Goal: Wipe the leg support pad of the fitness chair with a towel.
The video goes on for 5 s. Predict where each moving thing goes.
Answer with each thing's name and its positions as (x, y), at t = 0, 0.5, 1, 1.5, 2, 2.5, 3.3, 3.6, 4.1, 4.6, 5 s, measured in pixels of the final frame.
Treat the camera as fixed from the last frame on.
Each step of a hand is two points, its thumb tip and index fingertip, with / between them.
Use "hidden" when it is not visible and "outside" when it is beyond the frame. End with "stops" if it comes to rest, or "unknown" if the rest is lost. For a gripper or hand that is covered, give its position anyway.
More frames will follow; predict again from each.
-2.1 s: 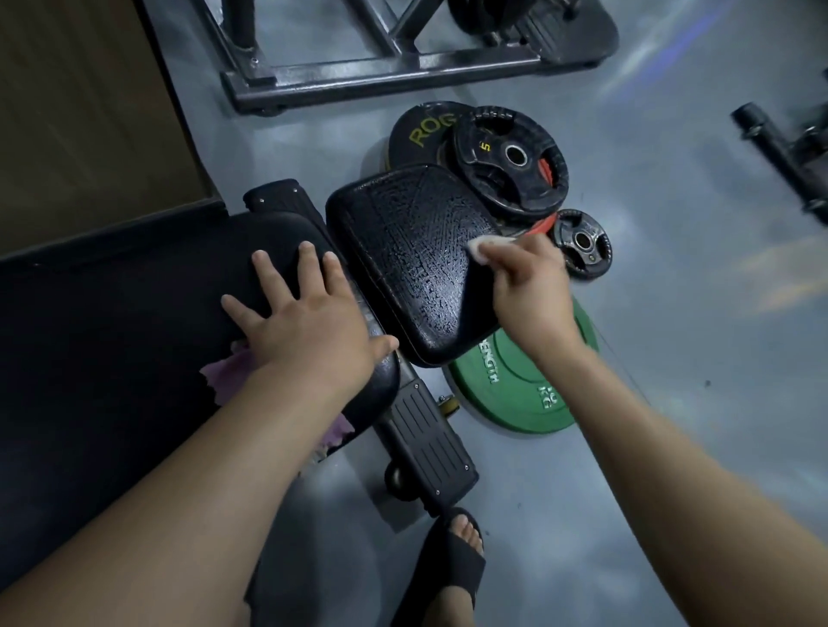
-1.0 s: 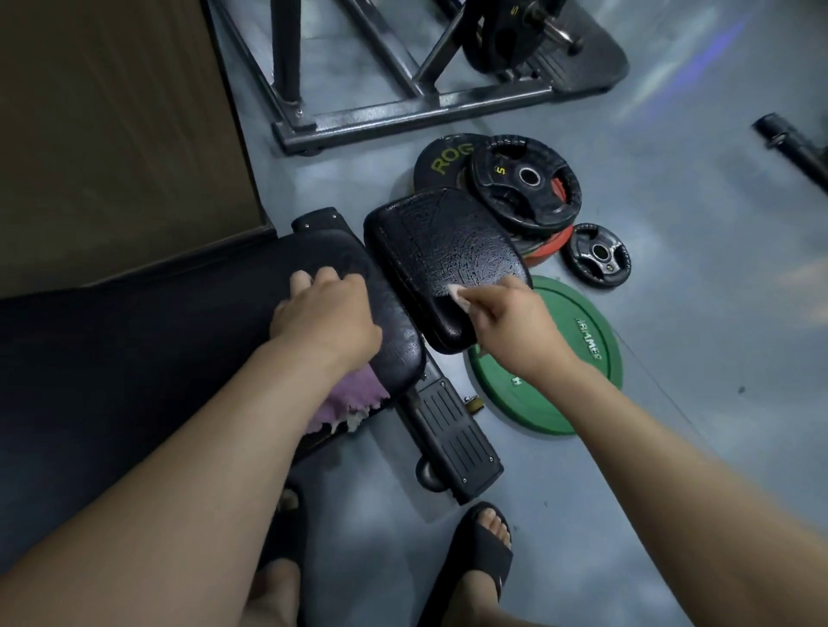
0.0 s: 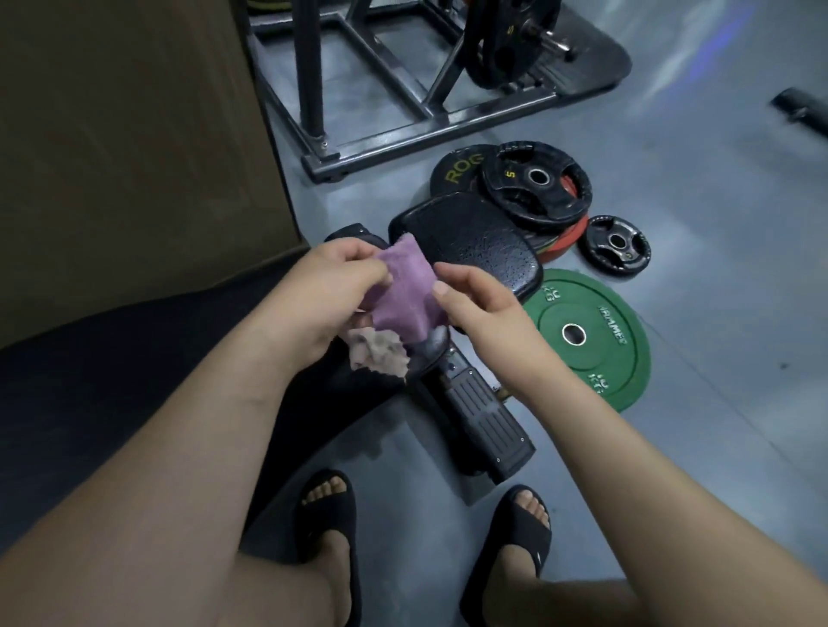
purple cloth: (406, 291) (534, 270) (484, 275) (449, 289) (466, 247) (485, 283) (526, 243) (513, 227) (514, 231) (498, 214) (479, 241)
off-white cloth: (378, 352) (394, 355) (343, 325) stops
left hand: (387, 280)/(394, 272) (440, 286)/(442, 292) (453, 334)/(403, 259) (448, 335)/(401, 259) (448, 335)/(401, 259) (443, 299)/(400, 263) (438, 293)/(402, 256) (441, 298)/(403, 257) stops
right hand: (435, 288)/(431, 276) (541, 287)/(544, 285) (477, 310)/(471, 282) (471, 314)/(445, 289) (475, 285)/(460, 252) (492, 309)/(480, 277) (524, 252)/(520, 241) (513, 236)/(506, 226) (516, 233)/(508, 215) (504, 236)/(491, 211) (470, 287)/(472, 246)

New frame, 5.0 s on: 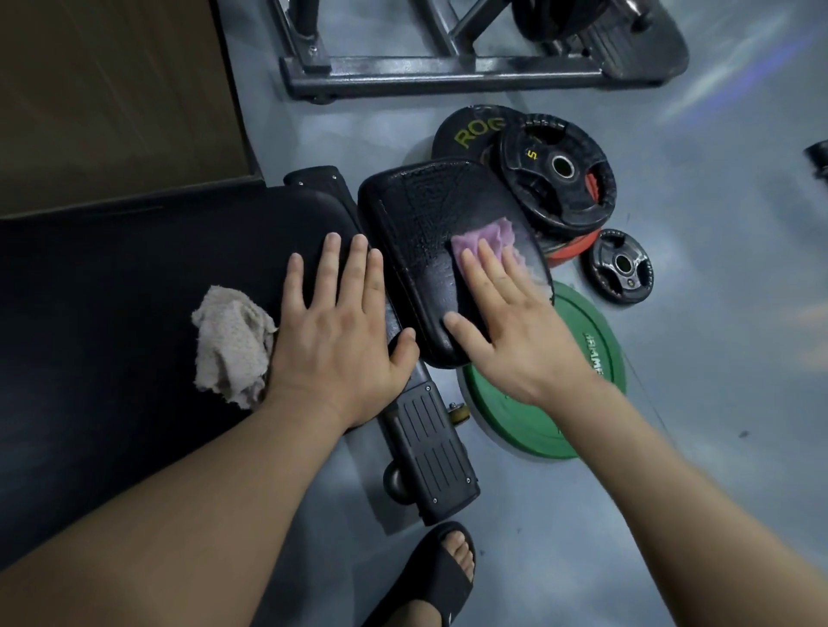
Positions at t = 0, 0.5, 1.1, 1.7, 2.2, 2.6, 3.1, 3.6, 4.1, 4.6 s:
purple cloth: (484, 243) (459, 245) (459, 197) (436, 149) (406, 174) (421, 221) (376, 211) (378, 210) (383, 210) (472, 235)
right hand: (455, 310)/(472, 249) (467, 307)/(451, 254) (441, 244)/(444, 203) (441, 158)/(430, 144) (410, 225)/(392, 179) (434, 225)/(407, 200) (384, 243)/(367, 223) (385, 246)/(368, 215) (383, 251)/(370, 210) (468, 262)/(469, 218)

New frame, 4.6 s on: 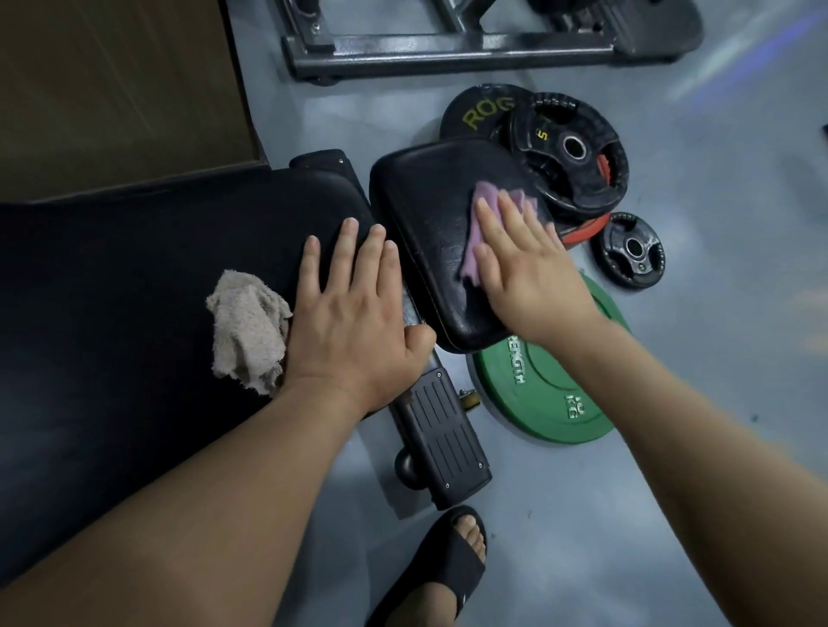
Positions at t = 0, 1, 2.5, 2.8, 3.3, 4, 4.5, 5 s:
purple cloth: (489, 217) (379, 174) (551, 298) (544, 305) (470, 346) (439, 394) (535, 347) (463, 244)
right hand: (485, 245)/(486, 200) (386, 140)/(394, 163) (576, 281)/(534, 305) (565, 299)/(528, 298) (482, 342)/(478, 332) (468, 381)/(435, 359) (539, 367)/(523, 342) (457, 283)/(459, 240)

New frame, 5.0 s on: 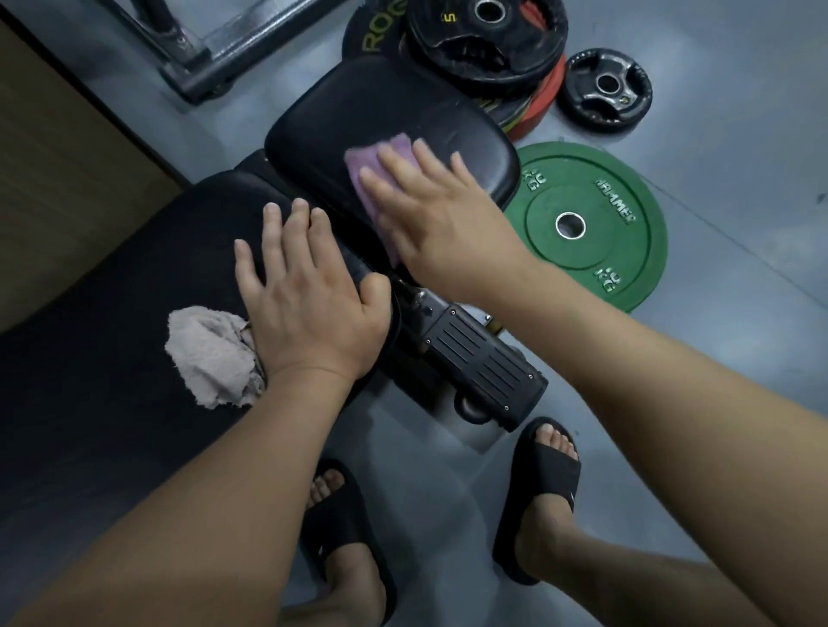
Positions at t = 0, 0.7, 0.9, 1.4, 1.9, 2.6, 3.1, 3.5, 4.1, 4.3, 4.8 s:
purple cloth: (379, 175) (402, 113) (400, 112) (342, 106) (299, 150) (349, 186) (321, 163) (388, 236) (230, 182) (253, 283) (196, 271)
off-white cloth: (215, 356) (215, 356) (215, 356) (215, 356) (215, 356) (215, 356) (298, 400) (165, 349) (100, 395) (63, 382) (39, 418)
left hand: (362, 268)/(309, 211) (359, 269)/(307, 212) (360, 269)/(308, 212) (360, 266)/(310, 211) (362, 270)/(309, 212) (364, 273)/(326, 243) (274, 340)/(229, 303) (139, 366)/(143, 337) outside/(6, 338) outside outside
right hand: (391, 217)/(377, 172) (406, 141)/(401, 98) (408, 156)/(407, 115) (384, 155)/(339, 125) (341, 193)/(298, 185) (408, 229)/(355, 216) (356, 226)/(312, 186) (410, 257)/(376, 233) (213, 248)/(228, 179) (244, 388)/(260, 286) (198, 368)/(205, 275)

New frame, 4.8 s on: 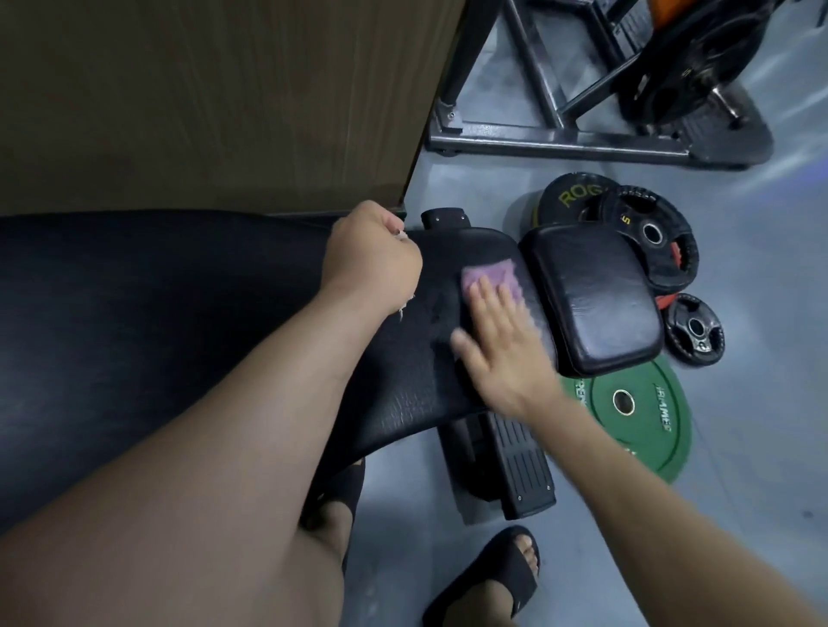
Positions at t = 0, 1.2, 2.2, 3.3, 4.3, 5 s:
purple cloth: (492, 282) (460, 306) (477, 226) (420, 279) (499, 478) hidden
off-white cloth: (405, 303) (379, 232) (302, 209) (317, 230) (298, 351) hidden
left hand: (397, 236)/(407, 224) (374, 239)/(383, 223) (299, 213)/(304, 194) (312, 237)/(323, 222) (277, 324)/(299, 360) unknown
right hand: (458, 331)/(478, 283) (444, 365)/(449, 314) (453, 251)/(464, 221) (391, 321)/(395, 280) (518, 458)/(493, 460) unknown

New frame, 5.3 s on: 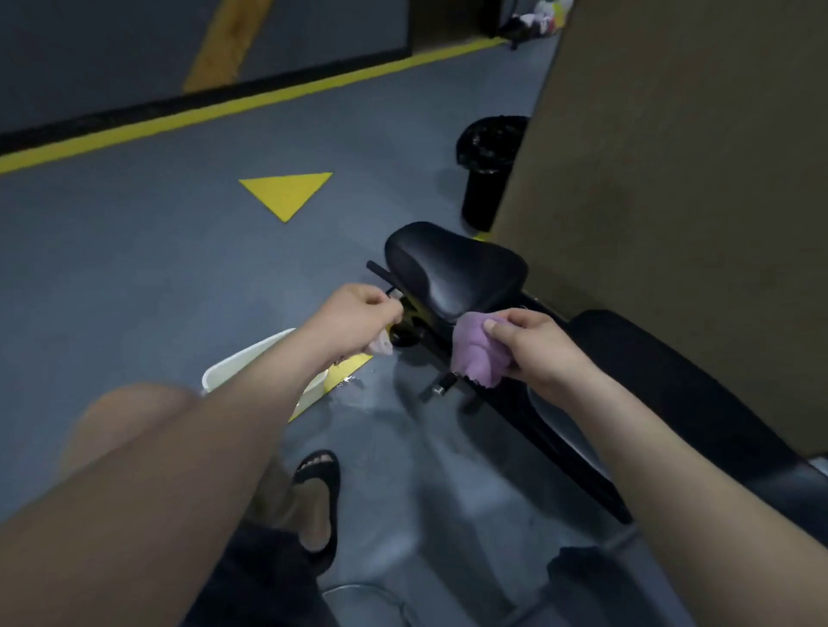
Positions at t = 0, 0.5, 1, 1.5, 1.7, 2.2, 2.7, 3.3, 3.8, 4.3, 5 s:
purple cloth: (479, 348) (297, 291) (232, 300) (227, 330) (224, 344) (223, 394) (241, 395) stops
off-white cloth: (384, 334) (292, 318) (213, 330) (198, 376) (206, 392) (211, 417) (228, 406) (280, 374) (282, 360) (294, 362) (317, 355)
left hand: (393, 311)/(391, 324) (313, 285)/(303, 283) (242, 296)/(217, 299) (207, 347)/(210, 350) (216, 352)/(221, 358) (230, 387)/(228, 393) (236, 378)/(234, 387) (262, 379)/(260, 381) (266, 356)/(271, 354) (262, 345)/(267, 348) (303, 352)/(309, 358)
right hand: (487, 323)/(478, 327) (328, 266)/(322, 286) (277, 284)/(276, 286) (251, 313)/(259, 317) (256, 367)/(261, 361) (248, 439)/(242, 429) (272, 437)/(272, 440) (300, 353)/(296, 368) (293, 366)/(302, 356) (313, 361)/(310, 364) (315, 347)/(316, 338)

